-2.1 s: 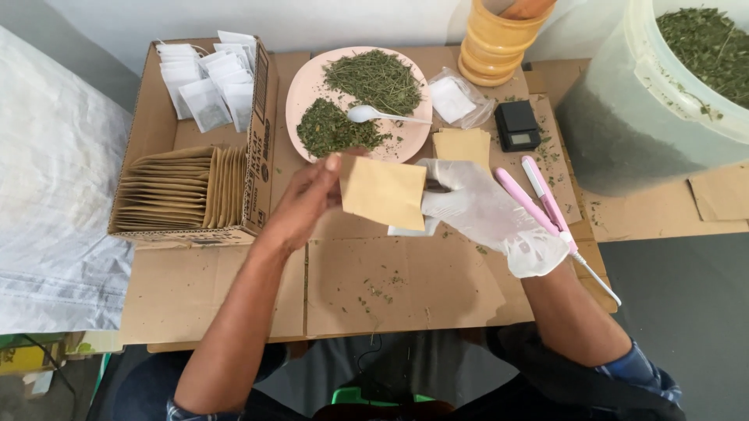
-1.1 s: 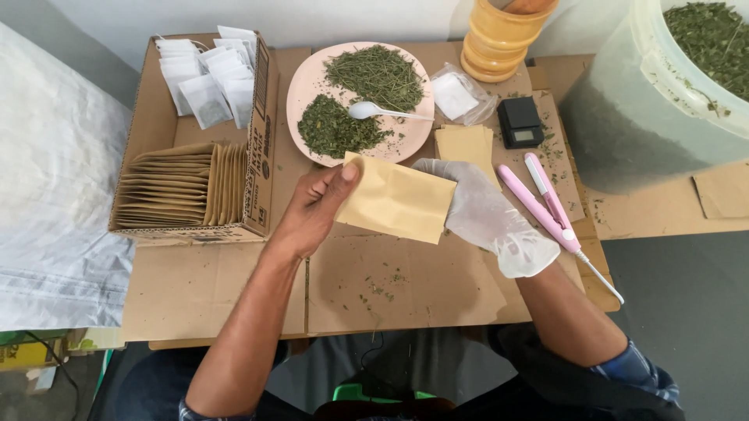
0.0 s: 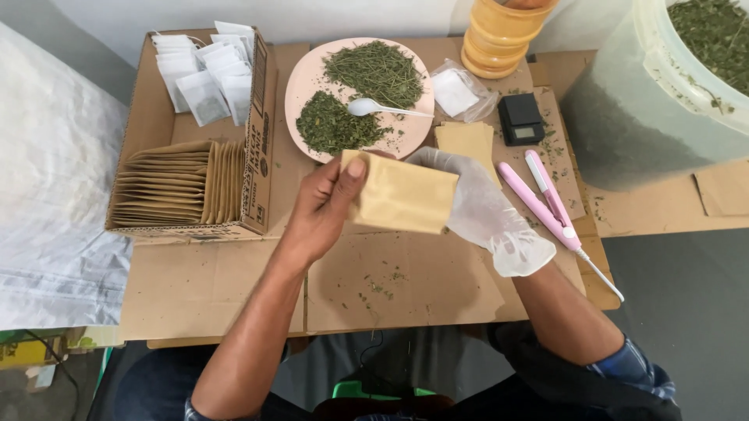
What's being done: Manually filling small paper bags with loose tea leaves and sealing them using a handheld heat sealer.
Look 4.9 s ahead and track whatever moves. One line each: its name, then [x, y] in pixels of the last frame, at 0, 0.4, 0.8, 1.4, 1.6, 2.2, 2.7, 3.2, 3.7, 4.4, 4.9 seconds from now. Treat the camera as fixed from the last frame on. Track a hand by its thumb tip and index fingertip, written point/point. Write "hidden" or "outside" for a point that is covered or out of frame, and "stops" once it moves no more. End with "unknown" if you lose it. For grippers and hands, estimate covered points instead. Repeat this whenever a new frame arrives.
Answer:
kraft paper pouch: [399, 193] [399, 193] [395, 203] [388, 197] [367, 189] [385, 195] [393, 189] [388, 185] [382, 186] [374, 188] [377, 192]
white filled tea bag: hidden hidden hidden hidden [448, 171] [441, 171] [433, 160] [419, 159] [411, 168] [396, 179] [398, 187]
left hand: [359, 162]/[386, 165] [405, 222]/[349, 112] [398, 241]/[416, 164] [388, 226]/[397, 169] [373, 219]/[361, 159] [401, 227]/[380, 164] [416, 221]/[378, 159] [415, 214]/[371, 154] [404, 204]/[366, 158] [401, 202]/[362, 161] [398, 199]/[368, 168]
right hand: [405, 195]/[395, 171] [411, 190]/[398, 175] [411, 200]/[398, 173] [414, 209]/[399, 173] [454, 159]/[444, 140] [451, 167]/[432, 146] [439, 153]/[428, 133] [420, 161]/[436, 96] [412, 168]/[415, 157] [398, 185]/[403, 170] [402, 195]/[401, 181]

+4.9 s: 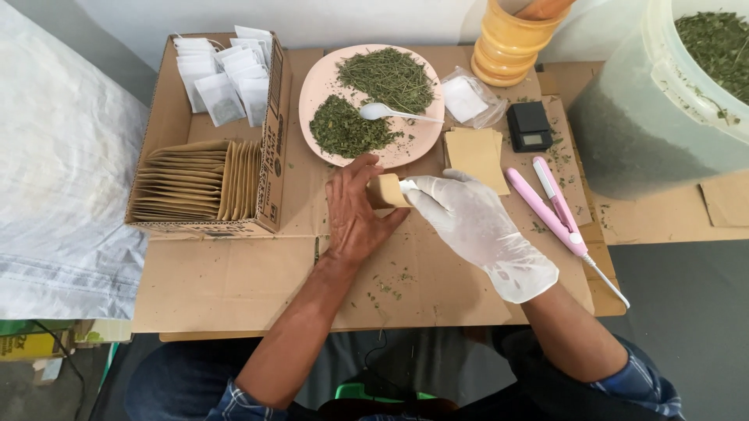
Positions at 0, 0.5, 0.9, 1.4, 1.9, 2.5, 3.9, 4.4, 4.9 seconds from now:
kraft paper pouch: [386, 192] [385, 188] [384, 192] [388, 195] [396, 178] [393, 188] [392, 191] [399, 184] [384, 176]
left hand: [407, 199]/[379, 168] [403, 201]/[377, 168] [408, 201]/[379, 169] [402, 202]/[383, 173] [400, 199]/[344, 147] [338, 182]/[359, 207] [377, 192]/[370, 177] [384, 194]/[388, 188] [371, 184]/[375, 175]
right hand: [411, 195]/[411, 182] [403, 199]/[399, 180] [411, 186]/[402, 180] [396, 210]/[396, 204] [396, 202]/[393, 199] [404, 193]/[405, 205] [388, 200]/[381, 192] [399, 189]/[394, 198] [412, 184]/[407, 166]

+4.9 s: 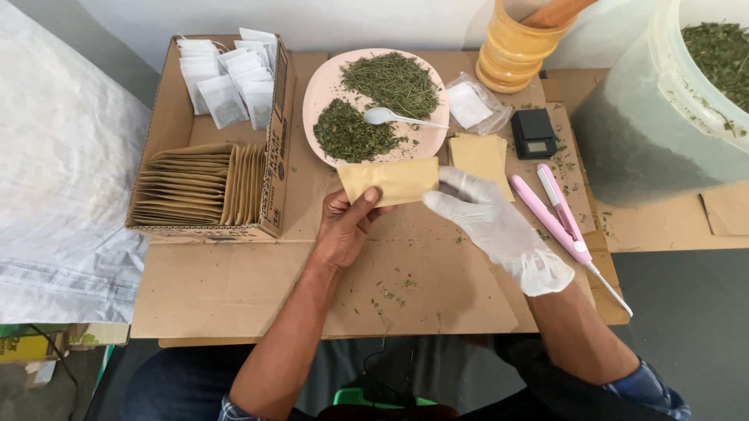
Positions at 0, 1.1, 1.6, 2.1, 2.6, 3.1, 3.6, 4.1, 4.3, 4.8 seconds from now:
kraft paper pouch: [389, 182] [365, 220] [382, 207] [413, 203] [415, 225] [416, 234] [411, 236] [399, 235] [398, 238] [411, 236]
left hand: [375, 190]/[379, 180] [360, 221]/[354, 204] [369, 215]/[369, 188] [406, 210]/[409, 184] [411, 195]/[420, 190] [402, 204]/[407, 190] [396, 197]/[400, 185] [387, 190]/[391, 184] [385, 194]/[388, 192] [392, 213]/[401, 218]
right hand: [418, 191]/[413, 173] [397, 232]/[394, 198] [412, 220]/[417, 206] [434, 209]/[442, 200] [424, 201]/[429, 202] [428, 199]/[429, 203] [425, 199]/[416, 190] [427, 201]/[407, 192] [426, 205]/[409, 202] [432, 190]/[429, 193]

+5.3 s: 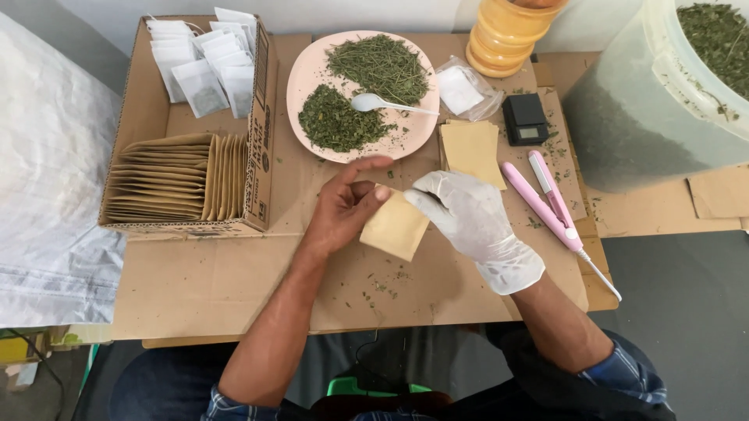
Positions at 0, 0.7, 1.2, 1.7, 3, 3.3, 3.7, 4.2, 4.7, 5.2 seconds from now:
kraft paper pouch: [397, 223] [395, 227] [386, 219] [389, 214] [399, 185] [404, 187] [403, 183] [412, 200] stops
pink handheld heat sealer: [548, 205] [548, 205] [548, 205] [548, 205] [548, 201] [543, 199] [527, 191] [463, 200] [465, 196] [461, 194]
left hand: [385, 191]/[388, 167] [388, 190]/[388, 206] [380, 185]/[378, 190] [383, 182]/[383, 180] [394, 197]/[383, 156] [398, 205]/[391, 166] [399, 201]/[395, 171] [415, 213]/[416, 191] stops
right hand: [409, 194]/[414, 193] [406, 192]/[409, 196] [411, 195]/[413, 198] [397, 218]/[396, 164] [533, 218]/[572, 205] [527, 215]/[552, 195] [507, 211]/[521, 168] [447, 215]/[461, 174] [452, 208]/[460, 178] [452, 202]/[458, 178]

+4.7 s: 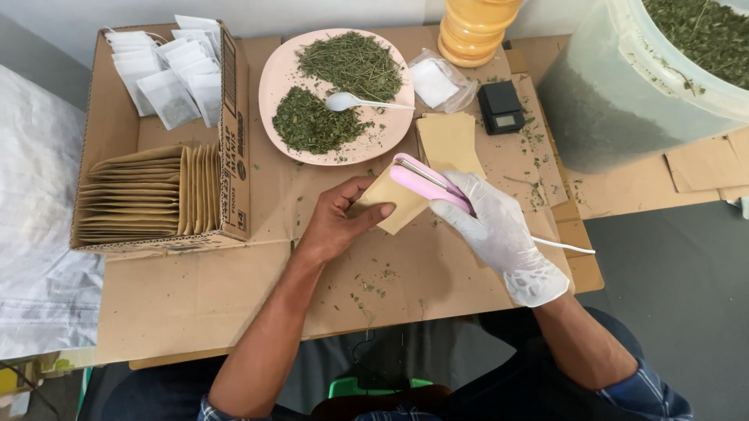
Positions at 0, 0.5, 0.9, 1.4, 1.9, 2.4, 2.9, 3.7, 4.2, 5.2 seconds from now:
kraft paper pouch: [394, 198] [392, 196] [392, 198] [391, 201] [386, 210] [379, 218] [380, 220] [376, 217] stops
pink handheld heat sealer: [442, 192] [439, 190] [436, 191] [432, 192] [423, 198] [414, 201] [409, 200] [404, 192] [400, 189] [398, 190]
left hand: [394, 212]/[393, 184] [391, 211]/[391, 186] [393, 212]/[393, 193] [358, 186]/[378, 176] [378, 199]/[377, 162] [379, 202]/[380, 169] [376, 203]/[380, 179] [372, 192]/[376, 166] stops
right hand: [433, 204]/[438, 173] [432, 198]/[437, 174] [430, 198]/[433, 174] [429, 198]/[433, 176] [419, 204]/[424, 181] [411, 210]/[413, 184] [410, 213]/[413, 188] [407, 208]/[410, 181] [407, 202]/[408, 177] [405, 200]/[404, 176]

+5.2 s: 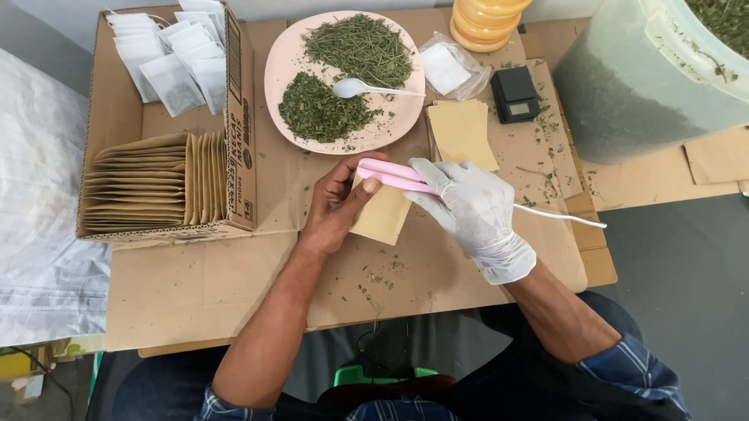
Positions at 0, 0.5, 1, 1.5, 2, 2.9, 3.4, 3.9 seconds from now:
kraft paper pouch: [382, 207] [381, 205] [379, 206] [379, 206] [378, 206] [390, 186] stops
pink handheld heat sealer: [410, 180] [411, 184] [411, 188] [410, 191] [410, 192] [431, 173] stops
left hand: [378, 181]/[383, 155] [381, 181]/[384, 162] [382, 183]/[385, 167] [381, 184]/[384, 170] [379, 183]/[379, 174] [401, 193]/[396, 182] stops
right hand: [416, 191]/[415, 166] [411, 197]/[414, 170] [412, 198]/[413, 175] [410, 199]/[413, 178] [407, 199]/[409, 179] [428, 175]/[419, 178] [433, 177]/[422, 187] [433, 177]/[422, 189]

